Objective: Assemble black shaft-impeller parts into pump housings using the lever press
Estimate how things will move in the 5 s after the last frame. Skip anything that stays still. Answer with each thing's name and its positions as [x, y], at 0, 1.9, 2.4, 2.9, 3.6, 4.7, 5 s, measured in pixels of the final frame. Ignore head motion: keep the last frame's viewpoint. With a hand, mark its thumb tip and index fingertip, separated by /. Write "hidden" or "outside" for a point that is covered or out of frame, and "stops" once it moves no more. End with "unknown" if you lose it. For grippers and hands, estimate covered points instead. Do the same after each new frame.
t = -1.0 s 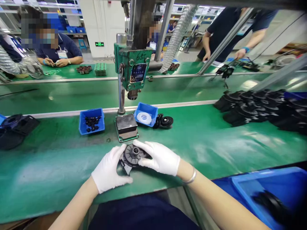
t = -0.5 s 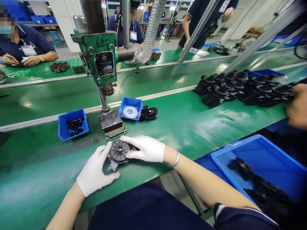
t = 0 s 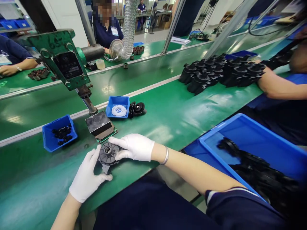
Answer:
assembled black pump: [108, 155] [159, 123] [211, 98] [199, 83] stops
black shaft-impeller: [139, 109] [139, 109] [139, 109] [139, 109] [153, 107] [116, 143] [114, 145]
left hand: [112, 173]/[100, 145] [132, 139]/[140, 133] unknown
right hand: [114, 160]/[110, 140] [161, 129]/[170, 112] [213, 96]/[228, 91] [161, 105]/[160, 98] [143, 107]/[141, 110] [122, 151]/[116, 133] [125, 149]/[119, 133]

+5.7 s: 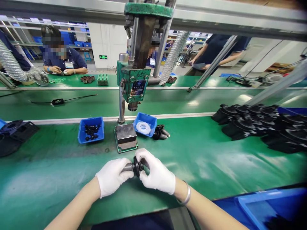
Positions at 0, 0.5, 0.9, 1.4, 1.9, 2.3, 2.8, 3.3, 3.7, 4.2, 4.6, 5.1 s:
black shaft-impeller: [135, 167] [125, 165] [128, 154] [134, 147] [144, 141] [149, 137] [140, 145] [136, 148] [135, 149] [133, 150] [136, 150] [136, 149]
small black shaft cap: hidden hidden hidden hidden hidden [143, 160] [121, 150] [116, 148] [119, 148] [120, 148] [122, 147] [121, 146]
left hand: [131, 172]/[130, 172] [120, 165]/[117, 168] [91, 133]/[92, 129] [100, 133]/[100, 130] [152, 159]/[148, 157] [145, 161]/[142, 157] [122, 153]/[120, 148] [118, 149]/[115, 144] [120, 149]/[118, 145] [119, 145]/[116, 137] [123, 150]/[117, 135] [78, 143]/[79, 127]
right hand: [144, 173]/[139, 163] [131, 170]/[126, 163] [130, 154]/[134, 149] [136, 149]/[139, 144] [146, 151]/[149, 142] [151, 145]/[155, 138] [144, 148]/[147, 142] [145, 157]/[146, 149] [144, 159]/[145, 153] [141, 156]/[142, 148] [142, 156]/[145, 148] [139, 151]/[142, 147]

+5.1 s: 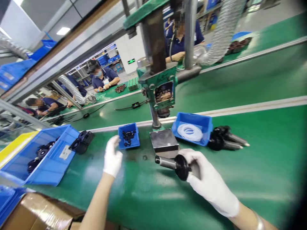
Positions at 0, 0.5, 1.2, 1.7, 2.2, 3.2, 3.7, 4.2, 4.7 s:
black shaft-impeller: [177, 165] [175, 163] [177, 169] [192, 188] [188, 201] [173, 191] [175, 187] [175, 184] [179, 182]
small black shaft cap: [157, 160] [156, 159] [159, 165] [170, 180] hidden hidden hidden hidden hidden
black pump housing: [79, 145] [80, 156] [142, 182] [149, 193] [156, 201] [172, 197] [176, 197] [176, 195] [181, 192]
left hand: [117, 152]/[116, 137] [87, 155]/[85, 157] [146, 179]/[144, 176] [131, 170]/[137, 166] [144, 187]/[146, 177] [162, 169]/[170, 168] [189, 220]/[159, 165] [184, 206]/[157, 163] [190, 206]/[163, 164]
right hand: [183, 169]/[186, 164] [178, 166]/[182, 161] [184, 176]/[190, 166] [214, 205]/[209, 183] [201, 214]/[207, 201] [181, 213]/[171, 187] [173, 205]/[166, 176] [188, 206]/[178, 178] [223, 201]/[203, 186]

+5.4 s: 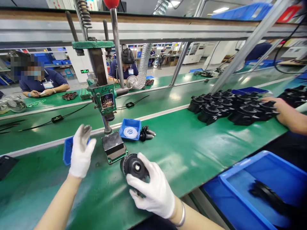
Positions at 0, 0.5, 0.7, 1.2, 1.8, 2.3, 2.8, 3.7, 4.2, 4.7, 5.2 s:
black shaft-impeller: [136, 167] [137, 165] [134, 163] [132, 160] [133, 160] [134, 159] [134, 159] [125, 167] [125, 168] [125, 168] [125, 164]
black pump housing: [134, 172] [137, 170] [135, 168] [134, 166] [134, 166] [136, 165] [134, 163] [126, 171] [125, 172] [125, 172] [126, 169]
white sealing ring: hidden hidden hidden hidden hidden hidden hidden [134, 127] [125, 166] [126, 173] [125, 166]
right hand: [134, 186]/[125, 176] [141, 182]/[131, 171] [138, 180]/[130, 168] [133, 185]/[129, 167] [131, 184]/[129, 166] [144, 157]/[142, 141] [145, 153]/[140, 149] [135, 124]/[134, 126] [130, 162]/[126, 163] [132, 192]/[134, 182] [129, 160]/[124, 148]

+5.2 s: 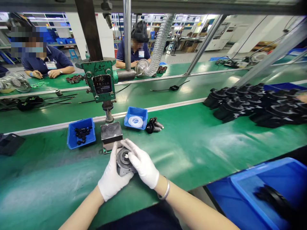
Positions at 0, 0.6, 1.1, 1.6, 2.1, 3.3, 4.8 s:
black pump housing: [126, 163] [127, 161] [126, 162] [126, 162] [126, 162] [124, 163] [117, 164]
black pump cover with spout: hidden hidden hidden [294, 204] outside [148, 162] [122, 153]
right hand: [130, 154]/[126, 140] [151, 143]/[142, 151] [175, 155]/[170, 168] [302, 199]/outside outside [145, 165]/[146, 149] [120, 157]/[116, 145]

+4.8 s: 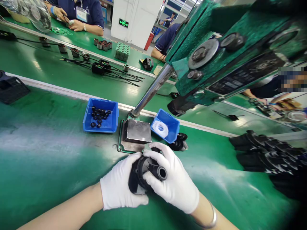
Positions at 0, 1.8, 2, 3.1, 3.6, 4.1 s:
black pump housing: [138, 179] [146, 149] [149, 133] [146, 126] [149, 129] [142, 181]
black pump cover with spout: [150, 169] [151, 133] [152, 122] [151, 117] [153, 118] [146, 169]
left hand: [144, 199]/[146, 158] [147, 157]/[149, 123] [155, 141]/[152, 109] [151, 138]/[146, 106] [155, 146]/[145, 106] [148, 202]/[147, 147]

